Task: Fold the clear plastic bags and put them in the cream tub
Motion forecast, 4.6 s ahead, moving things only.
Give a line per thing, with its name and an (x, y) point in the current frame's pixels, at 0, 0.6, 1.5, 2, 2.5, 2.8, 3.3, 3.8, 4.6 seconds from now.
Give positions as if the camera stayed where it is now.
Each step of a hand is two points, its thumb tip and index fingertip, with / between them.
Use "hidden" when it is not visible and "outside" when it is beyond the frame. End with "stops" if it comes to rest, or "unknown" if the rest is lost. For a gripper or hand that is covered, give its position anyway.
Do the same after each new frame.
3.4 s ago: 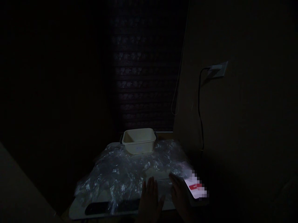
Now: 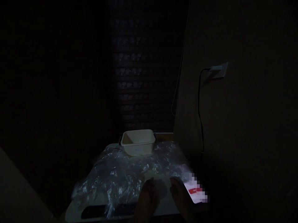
folded clear plastic bag: (162, 189) (157, 190) (159, 192) (160, 193) (159, 197) (159, 191) (156, 175) (152, 152) (142, 144)
left hand: (154, 191)/(156, 183) (164, 203)/(162, 186) (166, 206)/(163, 187) (163, 203)/(160, 189) (152, 199)/(153, 185) (153, 189)/(154, 192) (141, 174)/(142, 175) (124, 140)/(123, 140) (122, 155)/(119, 144)
right hand: (172, 187)/(167, 180) (157, 200)/(151, 185) unknown

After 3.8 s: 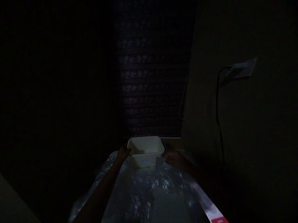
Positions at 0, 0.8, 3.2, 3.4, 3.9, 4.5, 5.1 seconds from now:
folded clear plastic bag: (162, 167) (150, 154) hidden hidden hidden hidden hidden
cream plastic tub: (145, 151) (145, 157) (146, 153) stops
clear plastic bag: hidden hidden (181, 194) (185, 200) (187, 199) (172, 205) (165, 204)
left hand: (129, 149)/(128, 148) (127, 168)/(123, 154) (157, 173)/(157, 161) (177, 207)/(180, 196) (179, 216)/(184, 212) (161, 196)/(164, 193) (155, 193)/(151, 185)
right hand: (165, 160)/(165, 163) (151, 149)/(150, 151) (185, 181)/(184, 177) (188, 185)/(185, 182) (199, 197)/(192, 193) (179, 199)/(176, 201) (188, 221)/(182, 222)

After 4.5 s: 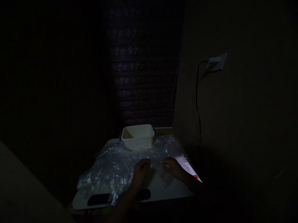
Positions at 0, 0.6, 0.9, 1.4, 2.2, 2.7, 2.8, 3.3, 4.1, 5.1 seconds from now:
clear plastic bag: (157, 170) (152, 169) (149, 164) (147, 160) (152, 155) (155, 155) (153, 155) (153, 164) (158, 163) (159, 163)
left hand: (149, 164)/(152, 162) (144, 162)/(142, 158) (139, 158)/(136, 154) (138, 154)/(136, 150) (145, 160)/(141, 164) (144, 153)/(144, 155) (143, 153)/(142, 155) (145, 153)/(143, 156) (149, 162)/(149, 166) (147, 162)/(145, 166)
right hand: (163, 166)/(161, 168) (170, 181)/(166, 183) (169, 159)/(168, 162) (156, 148)/(152, 147) (161, 147)/(162, 151) (164, 154)/(160, 151) (164, 153)/(163, 153) (165, 153)/(163, 150) (170, 150)/(169, 149) (172, 146)/(172, 147)

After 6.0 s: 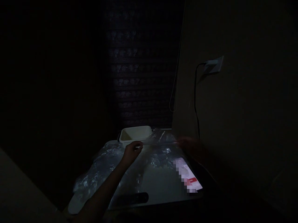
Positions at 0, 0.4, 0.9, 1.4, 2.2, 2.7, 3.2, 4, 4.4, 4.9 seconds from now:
clear plastic bag: (158, 150) (159, 175) (161, 185) (163, 191) stops
left hand: (141, 148)/(143, 146) (138, 173)/(142, 169) (162, 193)/(162, 179) (162, 196)/(161, 180) (145, 213)/(155, 199) (142, 212)/(153, 199) (144, 211)/(154, 198) (145, 199)/(146, 187) (155, 192)/(154, 179) (155, 193)/(157, 181)
right hand: (177, 143)/(175, 142) (178, 196)/(171, 195) (175, 195)/(166, 186) (172, 186)/(168, 178) (189, 203)/(182, 196) (189, 193)/(183, 190) unknown

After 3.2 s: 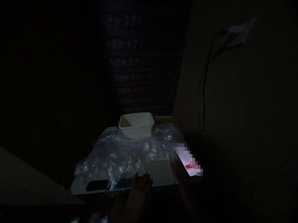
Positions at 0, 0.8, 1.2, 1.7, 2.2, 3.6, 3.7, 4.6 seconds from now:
clear plastic bag: (162, 175) (162, 175) (164, 174) (163, 174) (163, 176) (161, 172) (161, 172) (159, 169)
left hand: (145, 192)/(155, 182) (146, 183)/(147, 171) (156, 175)/(155, 164) (156, 177)/(158, 166) (144, 193)/(155, 183) (148, 187)/(154, 180) (147, 185)/(153, 179) (145, 176)/(147, 167)

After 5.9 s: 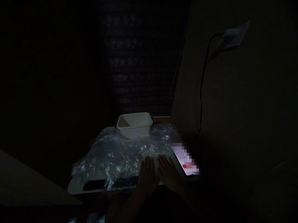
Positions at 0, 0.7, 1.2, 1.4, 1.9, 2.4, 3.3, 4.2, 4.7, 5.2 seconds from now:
clear plastic bag: (157, 168) (156, 167) (157, 168) (157, 168) (160, 169) (159, 168) (156, 174) (157, 169) stops
left hand: (159, 174)/(153, 160) (158, 172)/(151, 158) (158, 172)/(155, 160) (158, 172)/(154, 159) (159, 186)/(163, 177) (150, 158)/(154, 162) (147, 166)/(147, 170) (145, 166)/(149, 165) (156, 175)/(156, 162) (158, 175)/(155, 162)
right hand: (158, 171)/(156, 160) (159, 170)/(159, 158) (159, 170)/(158, 159) (161, 171)/(160, 159) (175, 170)/(173, 159) (180, 153)/(166, 157) (166, 164)/(167, 174) (170, 163)/(166, 160) (153, 173)/(151, 161) (158, 175)/(157, 161)

